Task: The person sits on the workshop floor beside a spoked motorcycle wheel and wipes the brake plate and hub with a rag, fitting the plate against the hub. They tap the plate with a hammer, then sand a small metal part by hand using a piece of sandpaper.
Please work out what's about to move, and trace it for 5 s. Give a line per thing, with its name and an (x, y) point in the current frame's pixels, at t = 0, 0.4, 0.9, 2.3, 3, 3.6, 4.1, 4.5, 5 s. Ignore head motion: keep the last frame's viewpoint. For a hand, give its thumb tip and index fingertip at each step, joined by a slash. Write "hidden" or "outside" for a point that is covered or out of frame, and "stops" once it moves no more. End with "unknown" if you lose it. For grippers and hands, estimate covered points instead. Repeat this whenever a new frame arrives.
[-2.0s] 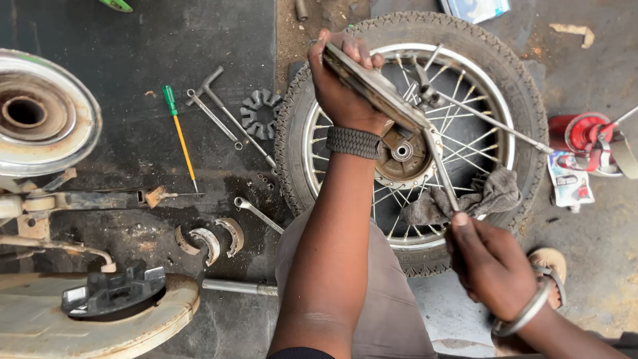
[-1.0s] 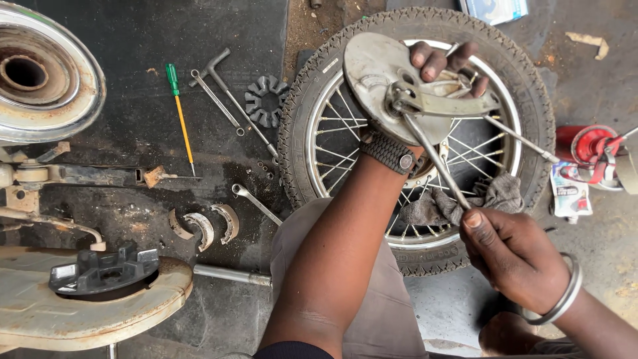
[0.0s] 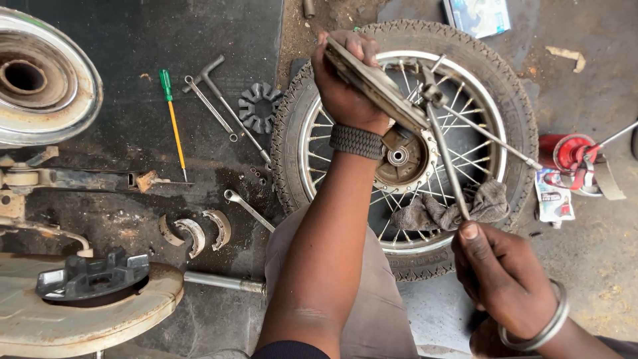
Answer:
round metal brake plate: (377, 85) (367, 93) (380, 81) (400, 97) (444, 117) (456, 137) (356, 112) (351, 137) (363, 137)
long steel screwdriver with green handle: (451, 172) (443, 178) (441, 174) (453, 159) (489, 77) (511, 73) (559, 173) (432, 118) (444, 150)
flat metal brake lever arm: (431, 85) (409, 85) (428, 85) (460, 106) (475, 127) (482, 134) hidden hidden hidden
left hand: (315, 40)/(348, 56) (299, 39)/(338, 54) (312, 54)/(340, 44) (381, 57)/(400, 75) (416, 66)/(461, 81) (455, 97)/(470, 88) (321, 67)/(345, 55) (302, 95)/(360, 75) (315, 96)/(374, 74)
right hand: (469, 228)/(467, 269) (472, 242)/(473, 270) (447, 216)/(443, 254) (456, 215)/(451, 245) (481, 143)/(472, 115) (469, 144)/(478, 123) outside/(606, 120) (426, 139)/(430, 145) (456, 127)/(468, 123)

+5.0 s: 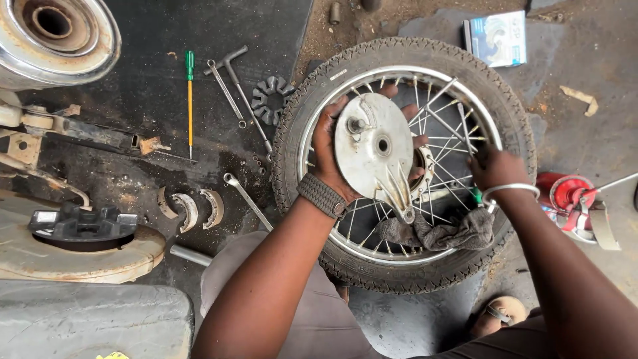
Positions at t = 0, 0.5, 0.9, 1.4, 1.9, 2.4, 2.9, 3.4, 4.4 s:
round metal brake plate: (374, 148) (413, 179) (419, 182) (419, 188) (417, 190) (413, 193) stops
left hand: (337, 100)/(396, 90) (403, 122)/(444, 125) (416, 123)/(453, 132) (413, 123)/(454, 145) (412, 124)/(447, 150) (420, 133)/(440, 164) (418, 131)/(439, 138) (417, 130)/(437, 132) (417, 123)/(438, 158)
right hand: (466, 157)/(479, 155) (425, 172)/(433, 146) (436, 166)/(442, 146) (437, 172)/(445, 147) (434, 171)/(437, 145) (443, 183)/(442, 161) (437, 174)/(447, 157) (442, 173)/(451, 154) (431, 176)/(447, 155)

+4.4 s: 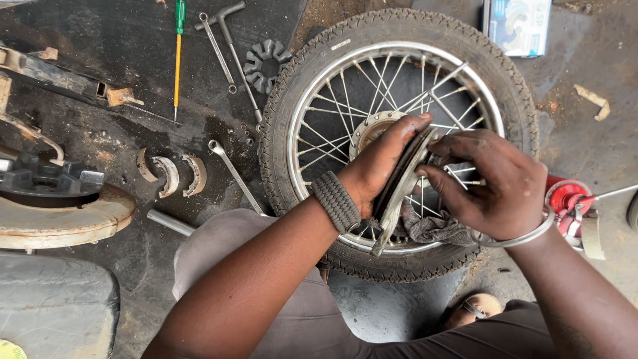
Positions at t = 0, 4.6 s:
round metal brake plate: (404, 184) (455, 149)
left hand: (417, 112)/(436, 153) (466, 203)/(469, 129)
right hand: (425, 171)/(446, 149) (588, 86)/(498, 137)

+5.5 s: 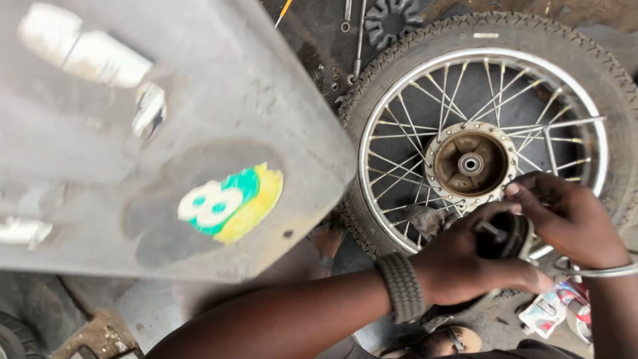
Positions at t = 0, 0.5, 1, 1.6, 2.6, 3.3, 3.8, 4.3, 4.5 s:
round metal brake plate: (501, 239) (448, 336) (444, 334) (428, 330) (402, 308) (393, 300) (401, 314) (399, 306) (429, 294)
grey cloth rag: (427, 221) (427, 221) (427, 221) (427, 221) (372, 315) (403, 212) (480, 169) (513, 189) (540, 176)
left hand: (536, 287)/(514, 219) (448, 291)/(483, 310) (449, 285)/(464, 269) (437, 289)/(446, 279) (401, 270)/(409, 249) (399, 268)/(405, 260) (400, 281)/(416, 259) (403, 274)/(419, 265) (429, 279)/(448, 269)
right hand: (517, 196)/(515, 196) (489, 311)/(498, 280) (473, 304)/(490, 294) (514, 269)/(517, 266) (411, 345)/(404, 342) (441, 285)/(448, 268) (505, 277)/(513, 257) (633, 224)/(626, 232) outside

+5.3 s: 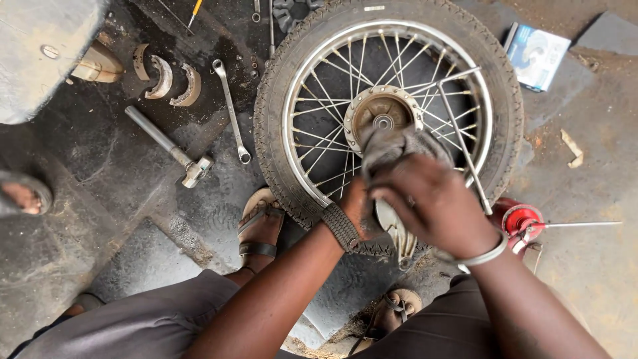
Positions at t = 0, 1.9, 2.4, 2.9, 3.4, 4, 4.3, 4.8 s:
round metal brake plate: (392, 217) (411, 183) (396, 177) (391, 185) (405, 180) (391, 188) (403, 187) (395, 187)
grey cloth rag: (401, 152) (422, 138) (398, 133) (389, 141) (402, 136) (424, 144) (405, 148) (389, 144)
metal pliers: hidden hidden hidden (410, 162) (542, 221) (396, 172) (500, 165) (419, 175)
left hand: (380, 167)/(406, 180) (391, 130)/(429, 131) (367, 126)/(406, 124) (351, 129)/(403, 136) (356, 129)/(387, 138) (364, 141)/(401, 151) (364, 137)/(404, 150) (386, 161)/(404, 161)

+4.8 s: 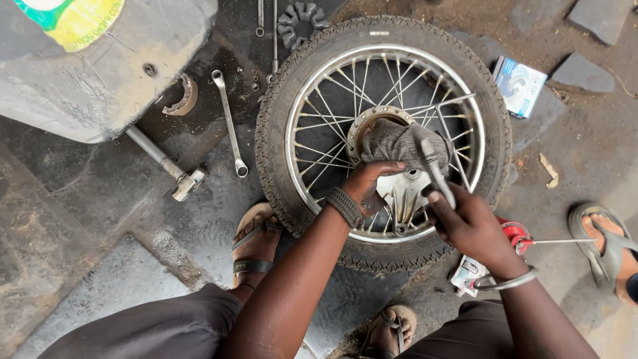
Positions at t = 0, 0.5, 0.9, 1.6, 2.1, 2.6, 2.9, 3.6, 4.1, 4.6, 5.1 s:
round metal brake plate: (404, 187) (401, 195) (398, 200) (395, 203) (387, 202) (390, 198) (386, 205) (405, 194) (428, 166) (467, 187) (463, 169)
grey cloth rag: (399, 146) (404, 156) (402, 161) (403, 166) (399, 165) (400, 163) (405, 172) (466, 157) (457, 171) (485, 153) hidden
metal pliers: (436, 175) (458, 161) (535, 187) (535, 212) (420, 179) (454, 189) (449, 178) hidden hidden (435, 141) hidden
left hand: (397, 162)/(410, 163) (396, 175)/(400, 178) (393, 184)/(393, 186) (390, 187)/(390, 195) (390, 190)/(390, 187) (386, 191)/(386, 190) (386, 179)/(389, 178) (410, 208)/(408, 196) (424, 186)/(431, 156) (433, 202)/(462, 157) (433, 196)/(452, 149)
right hand: (433, 197)/(430, 199) (445, 192)/(446, 206) (463, 195)/(451, 204) (466, 202)/(448, 204) (421, 205)/(431, 216) (439, 208)/(440, 209) (449, 193)/(471, 195) (535, 150)/(526, 151) (449, 182)/(464, 141) (463, 220)/(475, 164) (478, 213)/(470, 135)

